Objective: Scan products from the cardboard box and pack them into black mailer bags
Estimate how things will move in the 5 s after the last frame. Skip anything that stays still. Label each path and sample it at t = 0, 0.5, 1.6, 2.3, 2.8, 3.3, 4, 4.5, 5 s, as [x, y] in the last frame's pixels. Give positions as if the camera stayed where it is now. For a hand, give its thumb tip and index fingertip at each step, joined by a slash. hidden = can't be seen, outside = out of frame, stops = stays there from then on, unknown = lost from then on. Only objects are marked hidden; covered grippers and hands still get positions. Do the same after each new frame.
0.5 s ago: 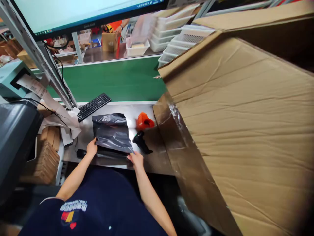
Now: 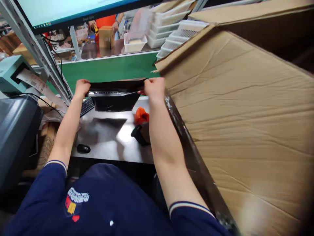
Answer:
black mailer bag: [116, 96] [113, 126] [114, 130] [114, 130] [114, 130] [115, 130] [112, 137] [112, 131] [112, 130]
left hand: [88, 88]/[89, 85] [101, 146]/[98, 146] [100, 158]/[97, 158] [96, 159]/[95, 159] [91, 152]/[95, 146] [94, 151]/[101, 146] [89, 160]/[98, 153] [92, 130]/[91, 135] [95, 126]/[93, 124]

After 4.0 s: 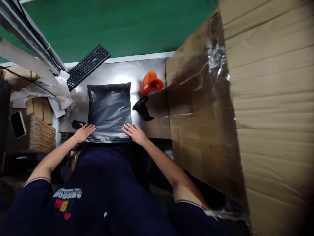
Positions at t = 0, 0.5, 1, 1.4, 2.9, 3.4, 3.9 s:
black mailer bag: [110, 112] [109, 107] [109, 105] [110, 105] [113, 101] [113, 101] [115, 105]
white shipping label: hidden hidden hidden hidden outside outside [75, 56]
left hand: [86, 137]/[95, 130] [86, 107]/[85, 113] [90, 102]/[87, 100] [102, 105]/[97, 97] outside outside [82, 71]/[83, 72]
right hand: [134, 137]/[122, 130] [132, 107]/[130, 113] [127, 99]/[131, 97] [113, 102]/[117, 96] unknown

